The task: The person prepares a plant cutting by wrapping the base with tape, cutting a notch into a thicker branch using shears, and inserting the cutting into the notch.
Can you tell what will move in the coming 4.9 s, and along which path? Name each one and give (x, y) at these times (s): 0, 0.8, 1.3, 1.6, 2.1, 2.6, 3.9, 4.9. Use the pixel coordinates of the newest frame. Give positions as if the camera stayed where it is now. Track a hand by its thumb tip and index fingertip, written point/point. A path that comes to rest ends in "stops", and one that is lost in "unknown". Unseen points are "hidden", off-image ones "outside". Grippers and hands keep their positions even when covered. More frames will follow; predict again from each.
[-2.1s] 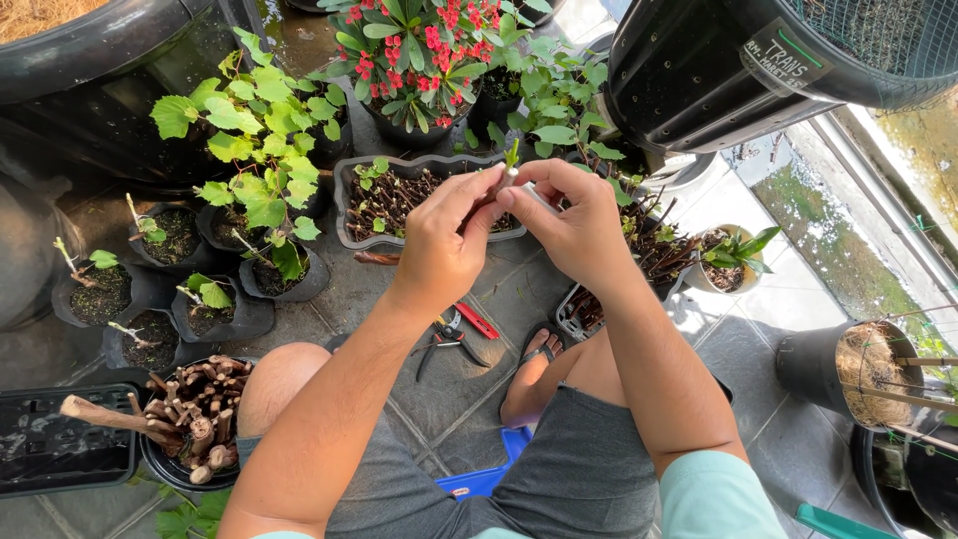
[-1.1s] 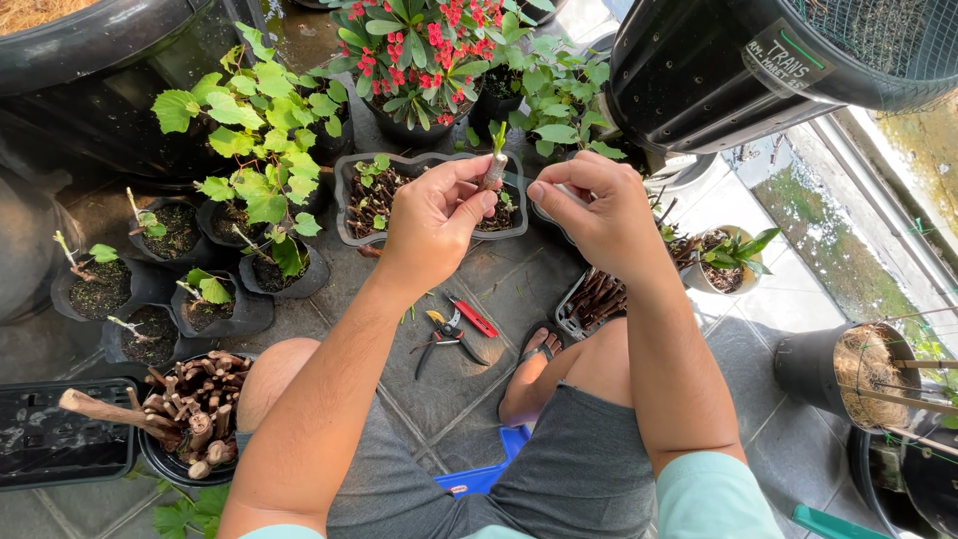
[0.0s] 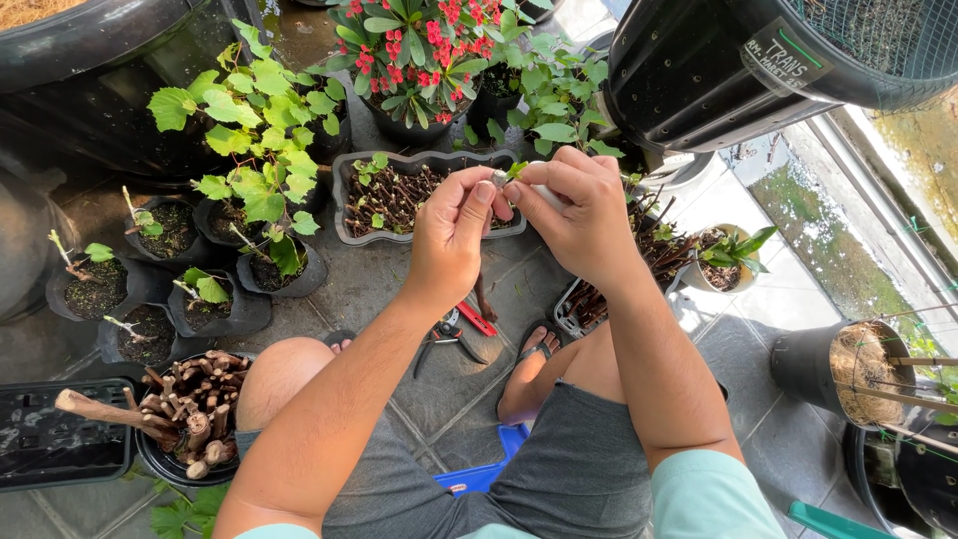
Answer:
grafted cutting with green shoot: (485, 240) (483, 258) (466, 224) (477, 210) (432, 150) (440, 191) (457, 268) (434, 283)
roll of clear grafting tape: (548, 196) (539, 199) (533, 200) (530, 207) (536, 206) hidden (485, 285) (471, 300)
left hand: (483, 184)/(506, 181) (492, 188)/(500, 199) (497, 188)/(511, 206) (511, 205)/(500, 220) (436, 150)/(454, 175) (467, 175)/(478, 155) (469, 177)/(476, 164) (435, 166)/(449, 176)
right hand: (508, 184)/(515, 185) (511, 198)/(507, 183) (501, 196)/(507, 190) (492, 206)/(497, 199) (525, 202)/(519, 194) (487, 228)/(483, 202) (450, 260)/(447, 266) (430, 250)/(437, 254)

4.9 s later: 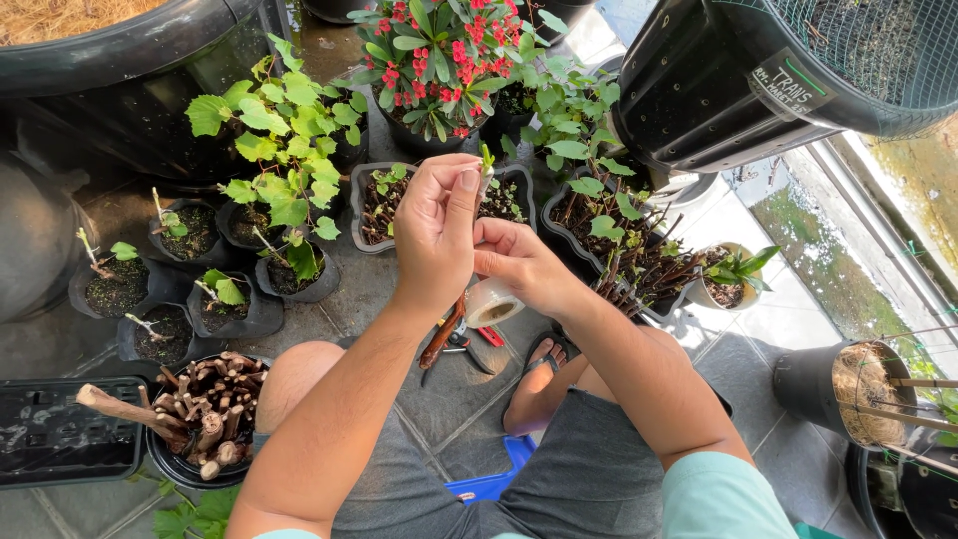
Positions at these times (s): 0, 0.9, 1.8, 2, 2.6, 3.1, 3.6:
grafted cutting with green shoot: (463, 284) (460, 179) (437, 150) (447, 146) (453, 144) (461, 155) (607, 207)
roll of clear grafting tape: (493, 304) (509, 254) hidden hidden (449, 372) stops
left hand: (469, 173)/(480, 184) (480, 173)/(476, 174) (461, 148)/(454, 154) (468, 146)/(459, 150) (474, 142)/(465, 145) (474, 144)/(465, 138) (461, 170)/(476, 144)
right hand: (456, 255)/(462, 259) (497, 201)/(488, 209) (465, 305)/(471, 293) (455, 348)/(458, 335) (471, 232)/(458, 250) (449, 192)/(459, 183) (616, 199)/(620, 192)

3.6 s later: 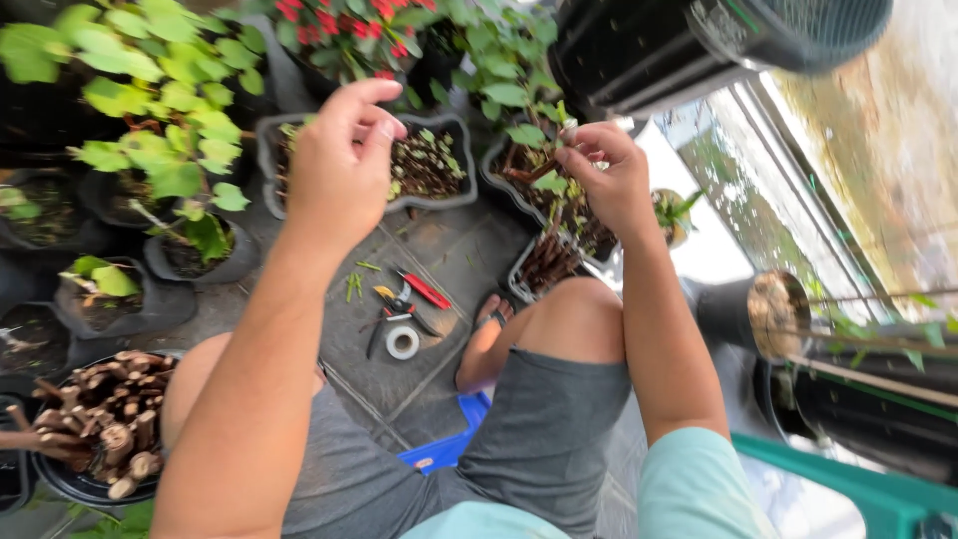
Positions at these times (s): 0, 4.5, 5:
left hand: (384, 123)/(400, 91) (152, 421)/(129, 415) (116, 443)/(101, 451)
right hand: (560, 150)/(563, 142) (566, 237)/(572, 224) unknown

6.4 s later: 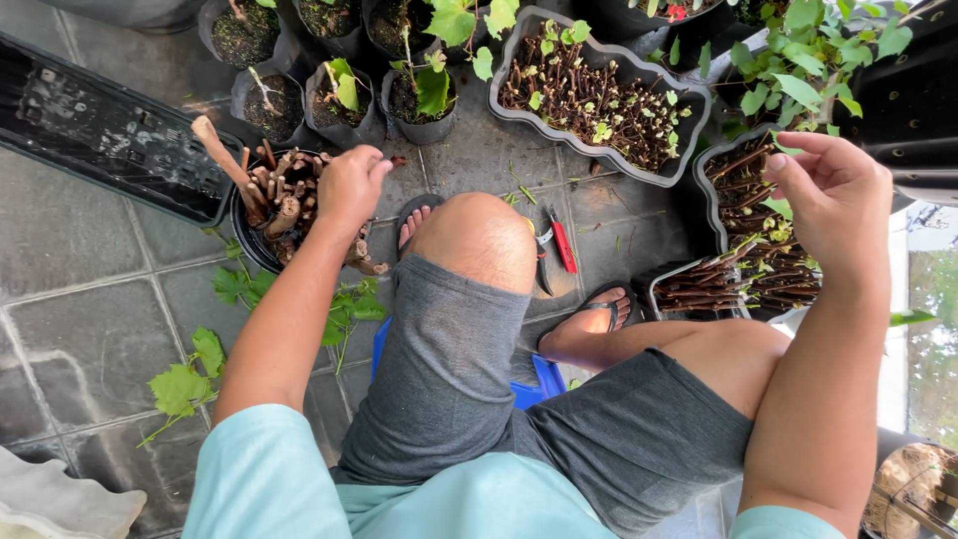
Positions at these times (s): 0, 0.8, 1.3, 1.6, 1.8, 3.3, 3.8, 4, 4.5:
pruning shears: (540, 247) (540, 247) (540, 247) (540, 247) (544, 236) (750, 167) outside outside outside
thick brown branch: (380, 163) (389, 167) (404, 158) (405, 146) (426, 132) (663, 83) (682, 148) (693, 152) (745, 135)
left hand: (390, 162)/(381, 161) (387, 155)/(381, 144) (405, 152)/(395, 141) (406, 138)/(401, 129) (408, 107)/(399, 92) outside (794, 32)/(796, 59) (813, 120)/(795, 107) (798, 155)/(791, 105)
right hand: (774, 158)/(778, 143) (729, 147)/(727, 136) (560, 212)/(558, 204) (536, 266)/(540, 260) (543, 267)/(549, 260) (687, 175)/(693, 156) (934, 33)/(948, 21) (872, 70)/(899, 67) (833, 123)/(888, 54)

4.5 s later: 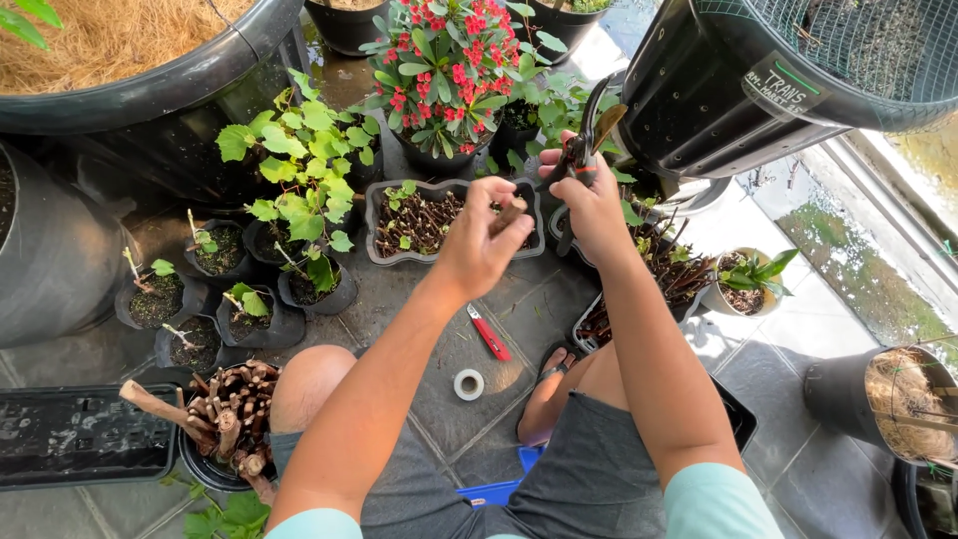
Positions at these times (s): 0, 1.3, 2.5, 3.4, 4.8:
pruning shears: (581, 147) (515, 210) (506, 213) (502, 212) (511, 202)
thick brown branch: (497, 222) (455, 216) (423, 233) (418, 233) (416, 228)
left hand: (530, 221)/(515, 192) (483, 197)/(487, 194) (479, 203)/(478, 204) (475, 205)/(475, 204) (473, 191)/(471, 184)
right hand: (557, 187)/(563, 137) (515, 236)/(509, 202) (503, 230)/(511, 221) (494, 228)/(508, 221) (496, 231)/(517, 201)

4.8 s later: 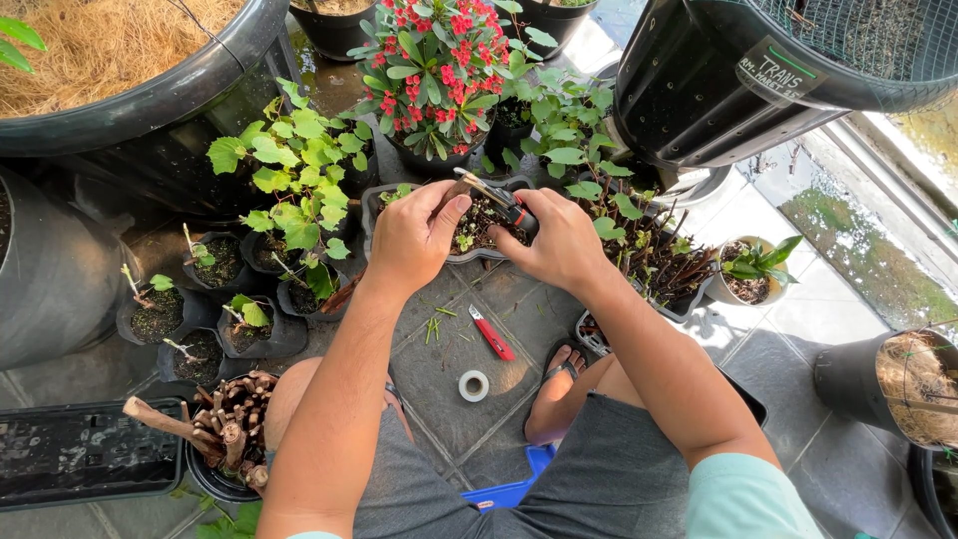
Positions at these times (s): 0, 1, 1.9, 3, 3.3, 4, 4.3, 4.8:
pruning shears: (504, 205) (509, 206) (541, 187) (472, 318) (472, 355) stops
red utility knife: (493, 335) (493, 335) (493, 335) (493, 335) (493, 335) (480, 312) (482, 320) (484, 307)
thick brown branch: (410, 235) (418, 240) (462, 229) (423, 199) (426, 183) (434, 172) (432, 172) (418, 184)
left hand: (465, 195)/(464, 188) (476, 209)/(472, 200) (488, 220)/(490, 201) (431, 185)/(449, 166) (428, 180)/(442, 158) (433, 173)/(447, 154) (432, 172)/(448, 158) (418, 180)/(442, 160)
right hand: (491, 234)/(512, 203) (510, 216)/(523, 212) (523, 194)/(540, 181) (463, 329)/(479, 317) (463, 368)/(485, 361) (488, 332)/(495, 324) (494, 343)/(498, 329) (487, 323)/(499, 314)

